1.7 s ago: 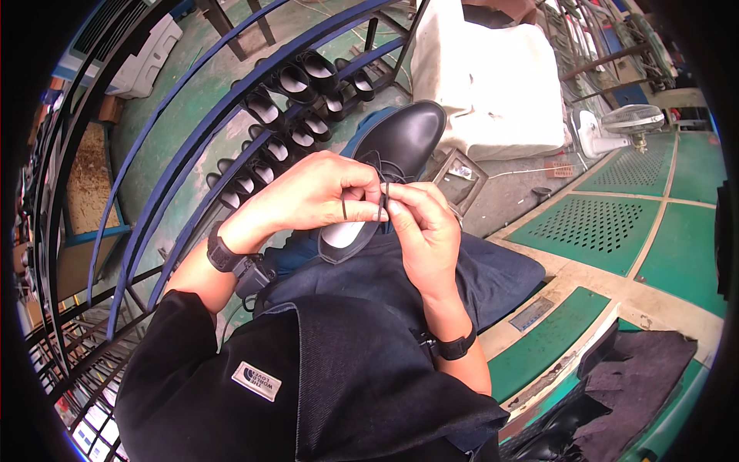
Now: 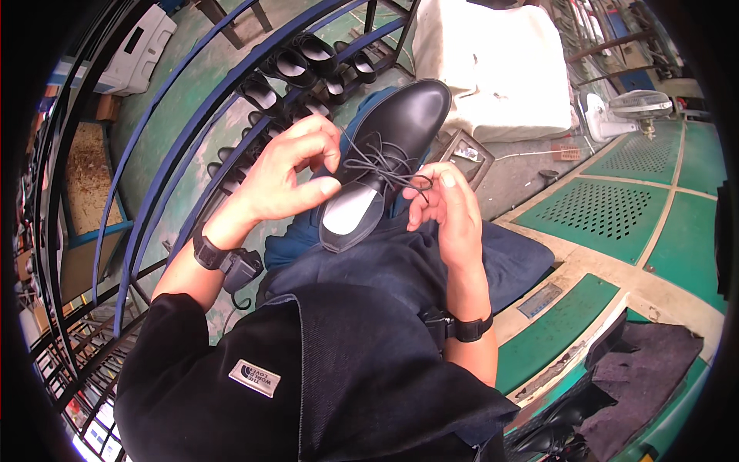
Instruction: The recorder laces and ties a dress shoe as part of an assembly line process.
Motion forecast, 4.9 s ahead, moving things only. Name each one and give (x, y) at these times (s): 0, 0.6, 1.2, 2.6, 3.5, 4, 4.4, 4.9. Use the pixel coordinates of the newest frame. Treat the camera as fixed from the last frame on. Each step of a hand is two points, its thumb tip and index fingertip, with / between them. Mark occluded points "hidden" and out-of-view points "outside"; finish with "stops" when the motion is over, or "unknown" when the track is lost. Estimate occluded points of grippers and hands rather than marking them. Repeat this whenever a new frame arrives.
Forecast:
black leather dress shoe: (383, 162) (384, 162) (385, 162) (413, 95) (232, 148) (225, 121) stops
left hand: (337, 184)/(323, 170) (365, 160)/(350, 173) (347, 176)/(334, 184) (379, 93)/(415, 99) (244, 148)/(224, 151) (289, 177)/(290, 174) (297, 139)/(301, 125) (248, 82)/(241, 57)
right hand: (437, 175)/(420, 176) (408, 186)/(408, 196) (420, 201)/(414, 214) (411, 190)/(442, 136) (408, 190)/(407, 168) (407, 202)/(402, 179) (503, 265)/(499, 239) (514, 307)/(518, 279)

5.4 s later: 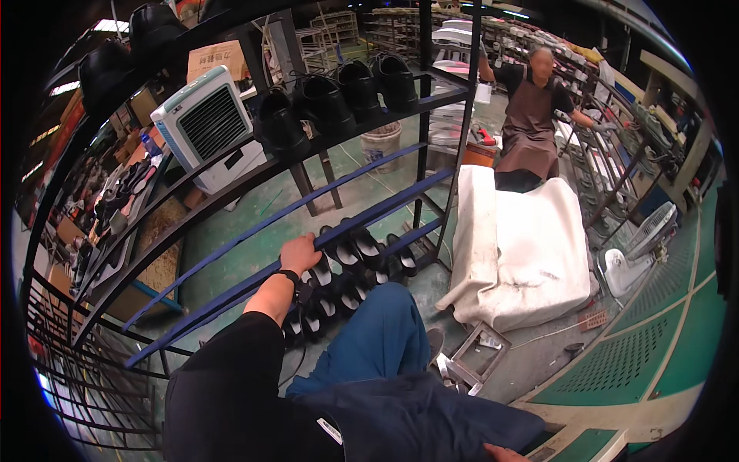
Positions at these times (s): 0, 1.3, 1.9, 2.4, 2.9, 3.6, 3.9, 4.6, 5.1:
black leather dress shoe: hidden hidden hidden hidden hidden (448, 430) (449, 434) (434, 416) (424, 399)
left hand: (316, 251)/(310, 242) (318, 250)/(310, 240) (306, 237)/(307, 219) (403, 237)/(408, 236) (540, 449)/(559, 454) (439, 399)/(472, 383) (439, 400)/(478, 387) (432, 394)/(437, 414) (423, 383)/(425, 400)

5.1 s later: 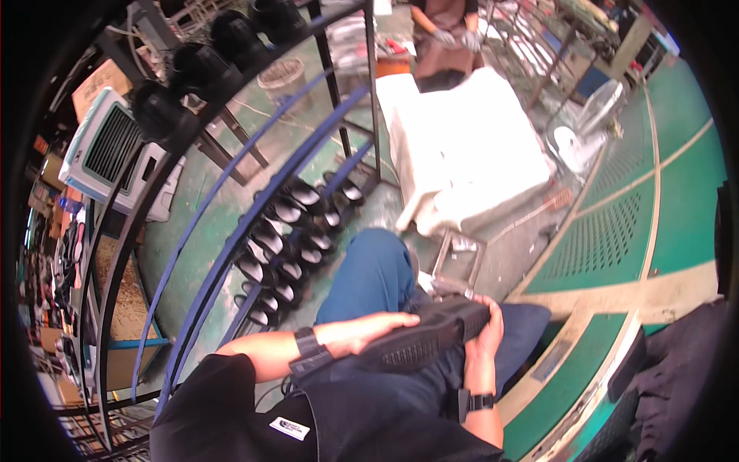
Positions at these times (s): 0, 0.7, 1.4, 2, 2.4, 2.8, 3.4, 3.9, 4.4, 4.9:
black leather dress shoe: (425, 335) (439, 336) (428, 331) (421, 336) (431, 351) (444, 339) (341, 277) (359, 273) (286, 286) (236, 304)
left hand: (418, 321)/(427, 336) (433, 317)/(443, 333) (413, 306)/(427, 321) (405, 311)/(431, 339) (415, 330)/(431, 348) (372, 370)/(412, 332) (295, 357)/(316, 288) (321, 273)/(311, 231) (345, 326)/(335, 306) (268, 299)/(259, 285)
right hand: (494, 304)/(487, 299) (502, 301)/(494, 299) (488, 278)/(470, 272) (495, 285)/(471, 278) (517, 289)/(489, 278) (477, 300)/(460, 291) (499, 202)/(478, 193) (418, 272)/(398, 233) (353, 276)/(361, 238) (402, 267)/(394, 258)

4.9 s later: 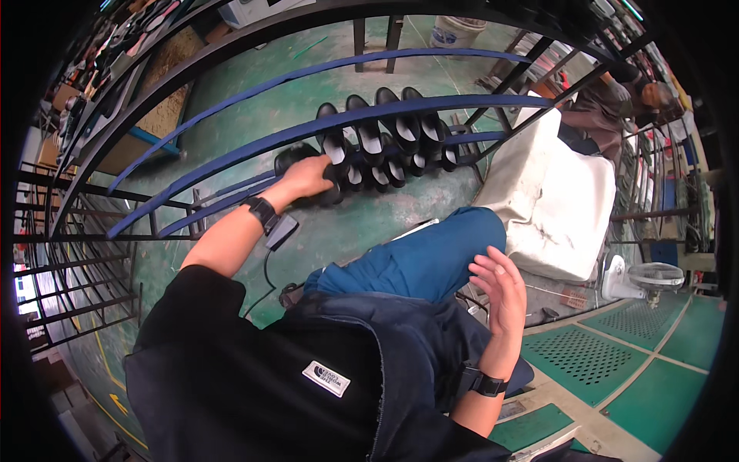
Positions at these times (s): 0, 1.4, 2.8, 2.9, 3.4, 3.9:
black leather dress shoe: (303, 171) hidden (435, 253) stops
left hand: (331, 188)/(330, 169) (511, 300)/(519, 303) (482, 352)/(510, 357) (486, 353)/(511, 354) (492, 358)/(507, 355) (504, 345)/(509, 344)
right hand: (498, 264)/(488, 249) outside (528, 387)/(531, 361) (526, 391)/(530, 365) (526, 389)/(531, 367) (536, 370)/(535, 351)

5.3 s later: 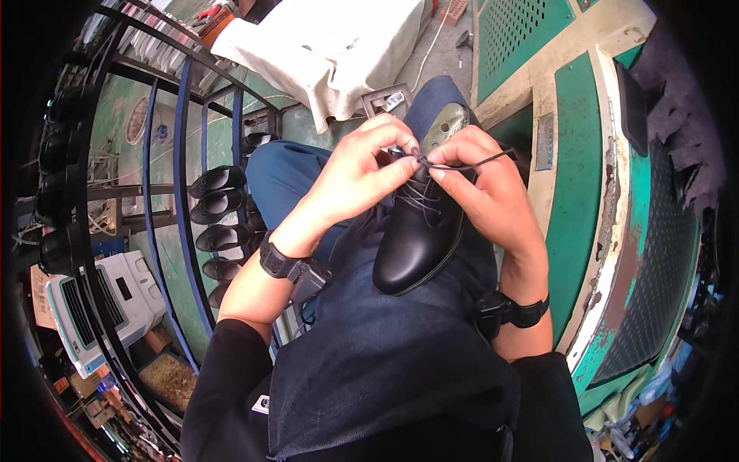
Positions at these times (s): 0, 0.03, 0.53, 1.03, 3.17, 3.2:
black leather dress shoe: (423, 208) (422, 208) (424, 209) (424, 210) (393, 197) (391, 199)
left hand: (415, 174)/(412, 161) (413, 172)/(410, 161) (410, 172)/(408, 169) (418, 170)/(394, 180) (346, 186)/(384, 186) (343, 189)/(383, 189)
right hand: (443, 179)/(442, 166) (443, 179)/(443, 165) (444, 177)/(445, 166) (446, 177)/(450, 167) (409, 107)/(393, 114) (408, 109)/(391, 115)

